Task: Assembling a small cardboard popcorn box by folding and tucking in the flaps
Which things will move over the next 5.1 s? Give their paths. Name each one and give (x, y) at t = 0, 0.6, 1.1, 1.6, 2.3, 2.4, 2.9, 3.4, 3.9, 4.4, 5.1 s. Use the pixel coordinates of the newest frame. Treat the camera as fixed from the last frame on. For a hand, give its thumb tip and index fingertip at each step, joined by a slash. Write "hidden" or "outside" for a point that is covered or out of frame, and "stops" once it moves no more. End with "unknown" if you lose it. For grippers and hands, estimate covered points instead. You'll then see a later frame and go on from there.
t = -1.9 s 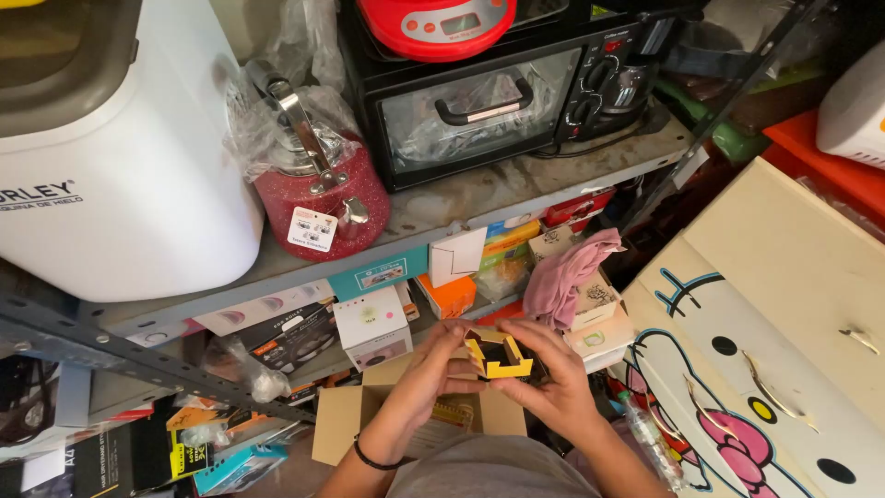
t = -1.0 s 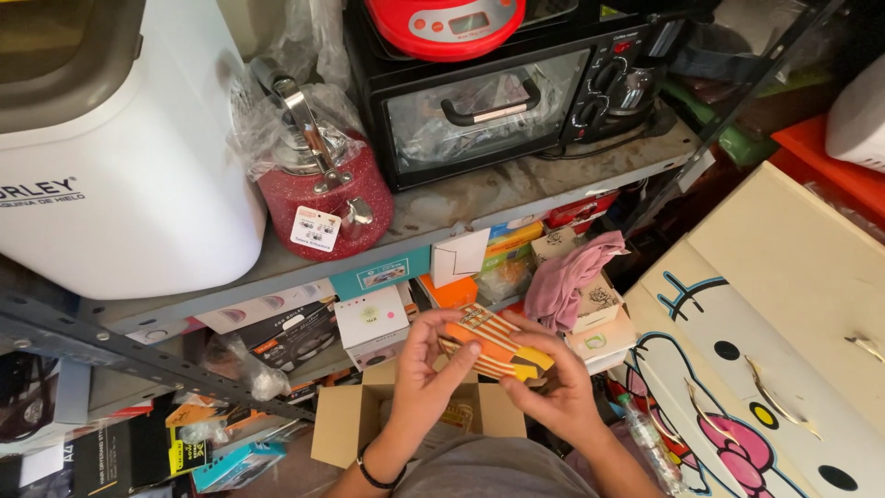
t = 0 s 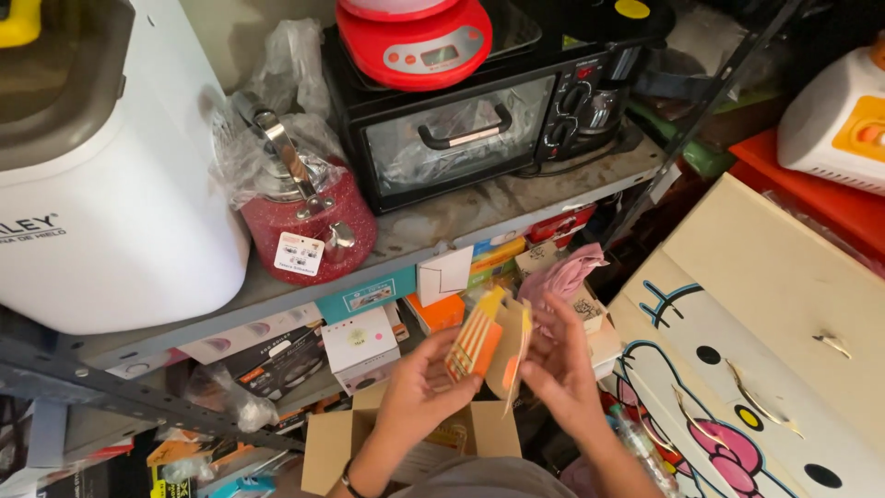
orange-striped cardboard popcorn box: (489, 346) (486, 337) (487, 336) (488, 336) (503, 344) (502, 345) (503, 359) (498, 371) (498, 381) (497, 382) (501, 387)
left hand: (481, 384)/(470, 331) (483, 377)/(457, 322) (486, 377)/(455, 328) (493, 387)/(461, 326) (507, 398)/(483, 331) (503, 392)/(482, 331) (493, 392)/(478, 333) (481, 399)/(489, 366) (480, 402)/(491, 382) (479, 402)/(490, 383) (494, 417)/(486, 396)
right hand: (520, 366)/(546, 298) (496, 370)/(521, 316) (495, 367)/(522, 315) (507, 356)/(523, 315) (509, 365)/(529, 319) (506, 366)/(531, 320) (491, 389)/(510, 330) (499, 402)/(516, 373) (501, 409)/(526, 375) (500, 409)/(515, 380) (495, 417)/(515, 381)

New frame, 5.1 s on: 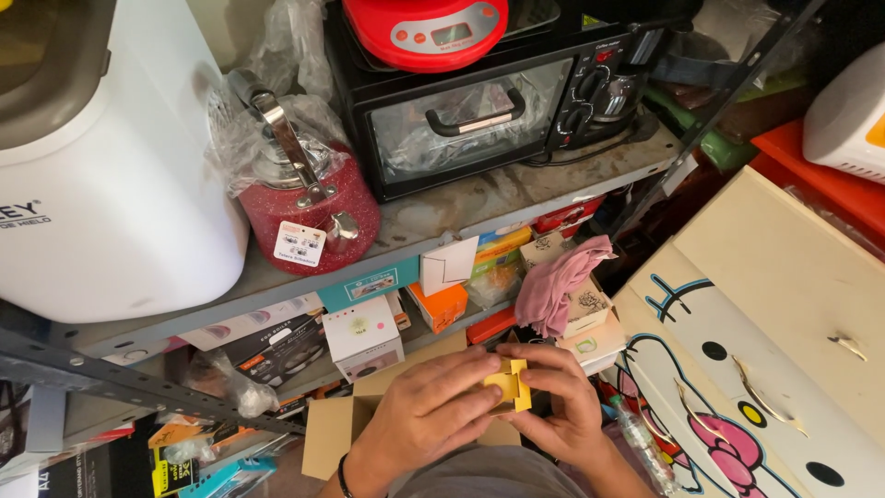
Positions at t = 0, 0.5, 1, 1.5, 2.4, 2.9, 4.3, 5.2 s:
left hand: (501, 413)/(493, 393) (499, 416)/(500, 395) (504, 425)/(494, 411) (501, 423)/(490, 409) (488, 410)/(482, 408) (497, 412)/(491, 393) (500, 410)/(492, 397) (486, 395)/(484, 384)
right hand: (502, 413)/(523, 377) (506, 417)/(519, 376) (511, 416)/(519, 394) (513, 413)/(517, 390) (510, 412)/(518, 390) (510, 414)/(541, 374) (502, 419)/(511, 383) (500, 425)/(509, 388)

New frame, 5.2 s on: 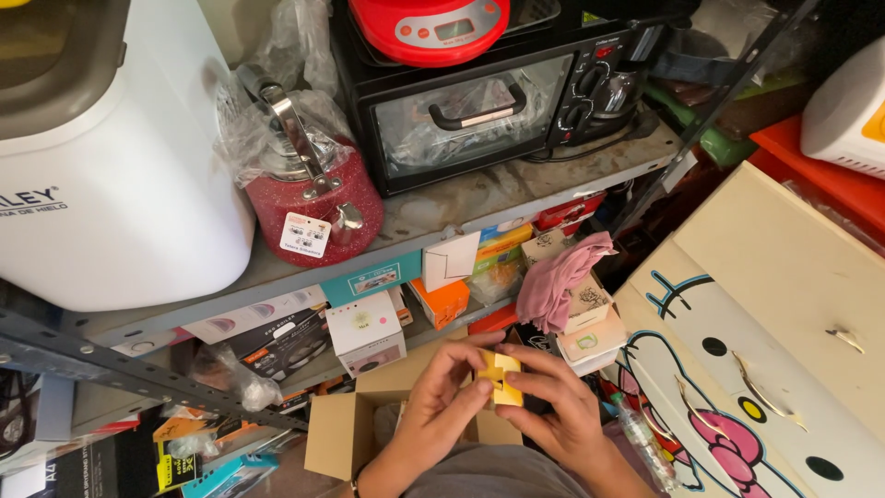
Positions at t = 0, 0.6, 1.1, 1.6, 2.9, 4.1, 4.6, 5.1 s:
orange-striped cardboard popcorn box: (501, 378) (506, 377) (508, 376) (510, 380) (494, 460) (489, 458) (488, 456) (487, 450)
left hand: (487, 383)/(486, 372) (487, 378)/(501, 346) (484, 380)/(501, 361) (490, 379)/(501, 365) (481, 461)/(479, 457) (475, 473)/(470, 463) (474, 460)/(468, 437) (477, 467)/(474, 424)
right hand: (501, 413)/(510, 377) (503, 412)/(519, 371) (506, 409)/(518, 373) (504, 409)/(521, 384) (497, 495)/(502, 461) (495, 493)/(497, 456) (496, 488)/(498, 451) (499, 482)/(498, 443)

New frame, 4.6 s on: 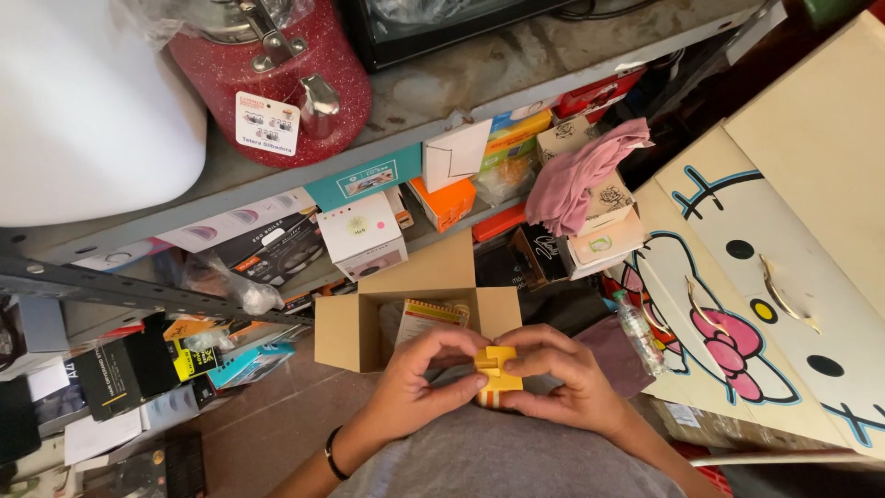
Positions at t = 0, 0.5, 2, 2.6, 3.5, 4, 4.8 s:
orange-striped cardboard popcorn box: (498, 373) (498, 368) (509, 303) (519, 292) (520, 292) (519, 297) (518, 374)
left hand: (483, 379)/(477, 357) (487, 389)/(485, 344) (488, 320)/(478, 269) (500, 329)/(487, 298) (499, 326)/(487, 314) (508, 338)/(509, 276) (505, 388)/(499, 367)
right hand: (505, 402)/(509, 368) (509, 397)/(509, 359) (552, 315)/(547, 265) (527, 316)/(552, 260) (522, 315)/(516, 301) (520, 324)/(515, 312) (532, 377)/(539, 364)

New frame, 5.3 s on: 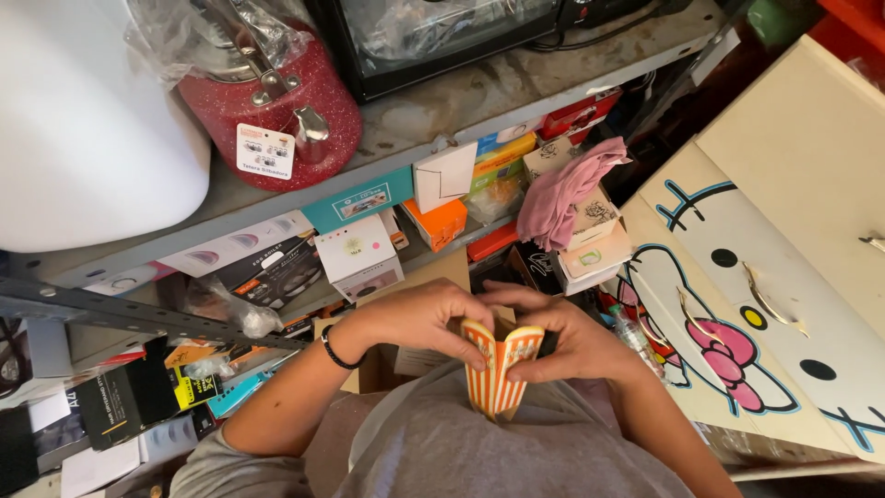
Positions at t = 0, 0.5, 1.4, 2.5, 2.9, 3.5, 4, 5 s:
orange-striped cardboard popcorn box: (499, 368) (500, 376) (508, 367) (503, 325) (502, 301) (510, 289) (515, 286) (505, 287)
left hand: (485, 370)/(497, 351) (475, 381)/(489, 360) (500, 373)/(508, 323) (489, 328)/(493, 301) (461, 303)/(458, 266) (428, 307)/(456, 274) (442, 312)/(461, 292) (444, 295)/(448, 278)
right hand: (507, 382)/(518, 360) (511, 396)/(514, 376) (505, 380)/(516, 364) (499, 330)/(505, 317) (519, 336)/(527, 321) (581, 308)/(578, 303) (573, 310)/(573, 305) (572, 312)/(570, 306)

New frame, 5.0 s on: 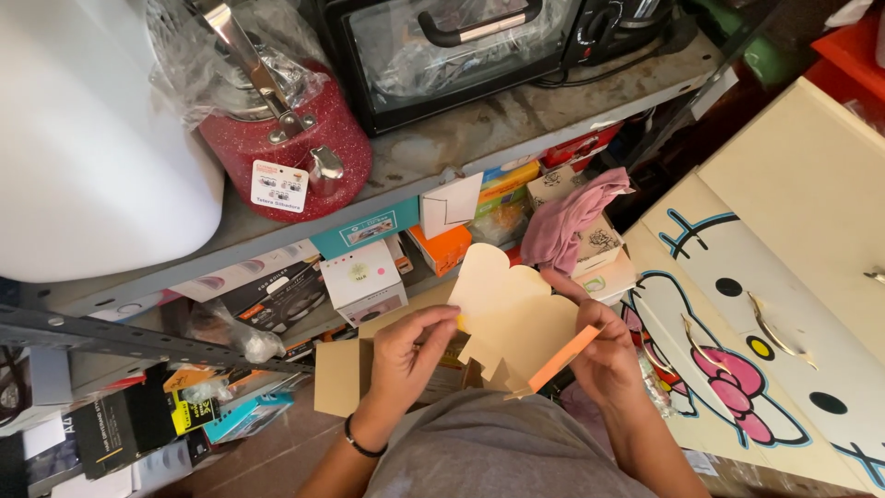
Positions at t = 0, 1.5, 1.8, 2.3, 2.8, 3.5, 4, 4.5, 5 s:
orange-striped cardboard popcorn box: (514, 321) (488, 289) (497, 283) (497, 288) (484, 281) (482, 306) (503, 330) stops
left hand: (453, 328)/(457, 311) (447, 306)/(430, 312) (467, 317)/(441, 308) (479, 327)/(450, 280) (457, 315)/(432, 295) (466, 317)/(455, 266) (491, 384)/(502, 310) (499, 377)/(503, 316) (505, 370)/(499, 311)
right hand: (582, 347)/(580, 340) (476, 390)/(490, 355) (505, 330)/(509, 314) (505, 322)/(511, 324) (526, 331)/(535, 311) (524, 347)/(520, 345) (519, 369)/(519, 359) (526, 358)/(515, 346) (534, 347)/(540, 342)

